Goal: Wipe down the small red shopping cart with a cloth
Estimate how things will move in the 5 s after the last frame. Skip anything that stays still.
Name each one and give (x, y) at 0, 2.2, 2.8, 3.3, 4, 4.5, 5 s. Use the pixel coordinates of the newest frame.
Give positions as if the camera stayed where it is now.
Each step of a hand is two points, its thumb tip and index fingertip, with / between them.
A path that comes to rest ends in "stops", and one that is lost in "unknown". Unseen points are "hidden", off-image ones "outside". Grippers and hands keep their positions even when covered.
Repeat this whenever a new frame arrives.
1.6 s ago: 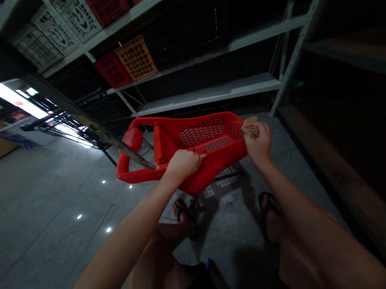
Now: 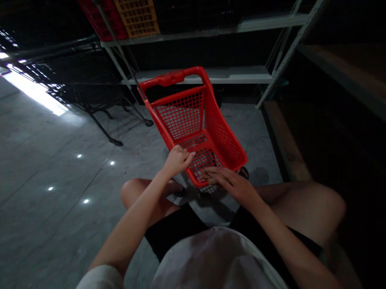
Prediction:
tan cleaning cloth: (209, 176) (190, 150) hidden hidden (195, 145) (206, 134) (206, 144)
left hand: (195, 153)/(188, 164) (186, 152)/(181, 160) (169, 130)/(171, 133) (173, 130)/(174, 137) (176, 130)/(176, 137) stops
right hand: (225, 182)/(213, 175) (194, 154)/(189, 151) unknown

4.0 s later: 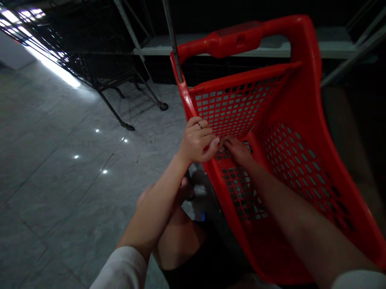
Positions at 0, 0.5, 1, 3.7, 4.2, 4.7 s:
small red shopping cart: (256, 140) (260, 137) (253, 135) (224, 126) (229, 131) (227, 129)
tan cleaning cloth: (224, 147) (243, 133) (239, 146) (195, 150) (209, 183) hidden
left hand: (219, 138)/(212, 145) (217, 135)/(212, 141) (218, 133)/(211, 139) (184, 125)/(202, 114) (188, 132)/(207, 125) (187, 129)/(204, 122)
right hand: (226, 147)/(221, 145) (234, 142)/(246, 132) (241, 148)/(242, 146) (192, 149)/(193, 148) (194, 167)/(195, 164) unknown

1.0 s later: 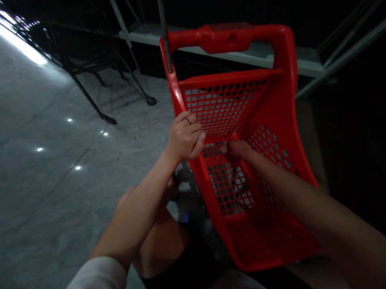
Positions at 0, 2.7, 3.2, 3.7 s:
small red shopping cart: (241, 140) (214, 129) (218, 134) (216, 132)
tan cleaning cloth: (226, 149) (182, 150) (195, 185) hidden
left hand: (207, 136)/(199, 142) (173, 124)/(192, 114) (176, 132)/(197, 126) (175, 129)/(194, 123)
right hand: (227, 151)/(228, 149) (179, 149)/(181, 148) (180, 169)/(182, 165) unknown

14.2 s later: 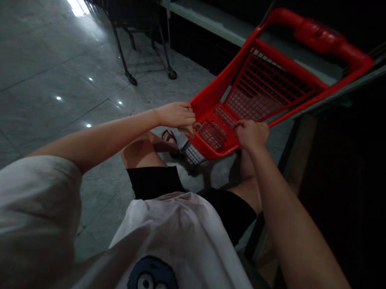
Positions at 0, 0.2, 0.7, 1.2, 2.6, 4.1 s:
small red shopping cart: (253, 92) (255, 88) (266, 86) (266, 89) (230, 99) (226, 98)
tan cleaning cloth: (190, 128) (193, 127) (241, 137) (231, 114) (197, 84) (229, 109)
left hand: (193, 126)/(191, 127) (195, 123)/(193, 122) (239, 134)/(236, 131) (228, 108)/(229, 114) (200, 75)/(195, 73) (228, 111)/(220, 106)
right hand: (240, 128)/(234, 128) (245, 121)/(238, 122) (253, 133)/(252, 140) (255, 140)/(252, 148) (262, 138)/(256, 145) (259, 136)/(253, 143)

